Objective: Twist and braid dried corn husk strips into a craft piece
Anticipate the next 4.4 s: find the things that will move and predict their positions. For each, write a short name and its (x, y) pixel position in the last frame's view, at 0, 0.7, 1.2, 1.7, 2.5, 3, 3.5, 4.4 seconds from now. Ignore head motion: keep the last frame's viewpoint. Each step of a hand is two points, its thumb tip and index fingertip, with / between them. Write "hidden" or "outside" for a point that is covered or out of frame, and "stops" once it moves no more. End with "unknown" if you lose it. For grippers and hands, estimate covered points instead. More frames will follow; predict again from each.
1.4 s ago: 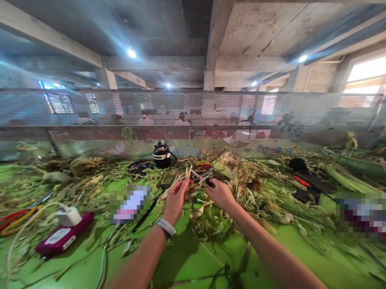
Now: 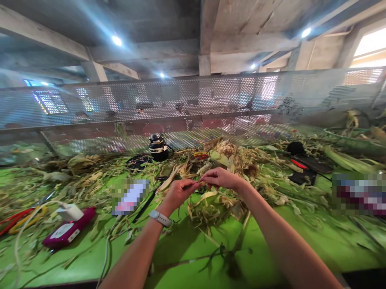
pale corn husk strip: (201, 183) (213, 157) (188, 167) (169, 164) (192, 167) (190, 169) (197, 176) (194, 178)
broad yellowish corn husk strip: (207, 195) (207, 195) (207, 195) (202, 169) (199, 184) (197, 191) (201, 196) (200, 200)
left hand: (201, 188)/(201, 190) (180, 177)/(178, 183) (197, 168)/(198, 171) (177, 168)/(174, 175) (201, 185)/(195, 189) (198, 180)/(192, 188) (199, 185)/(194, 194) (198, 186)/(188, 195)
right hand: (202, 180)/(204, 186) (220, 157)/(218, 163) (198, 172)/(196, 176) (204, 177)/(205, 180) (198, 177)/(204, 181) (196, 184)/(202, 185) (200, 183)/(204, 190) (198, 186)/(202, 191)

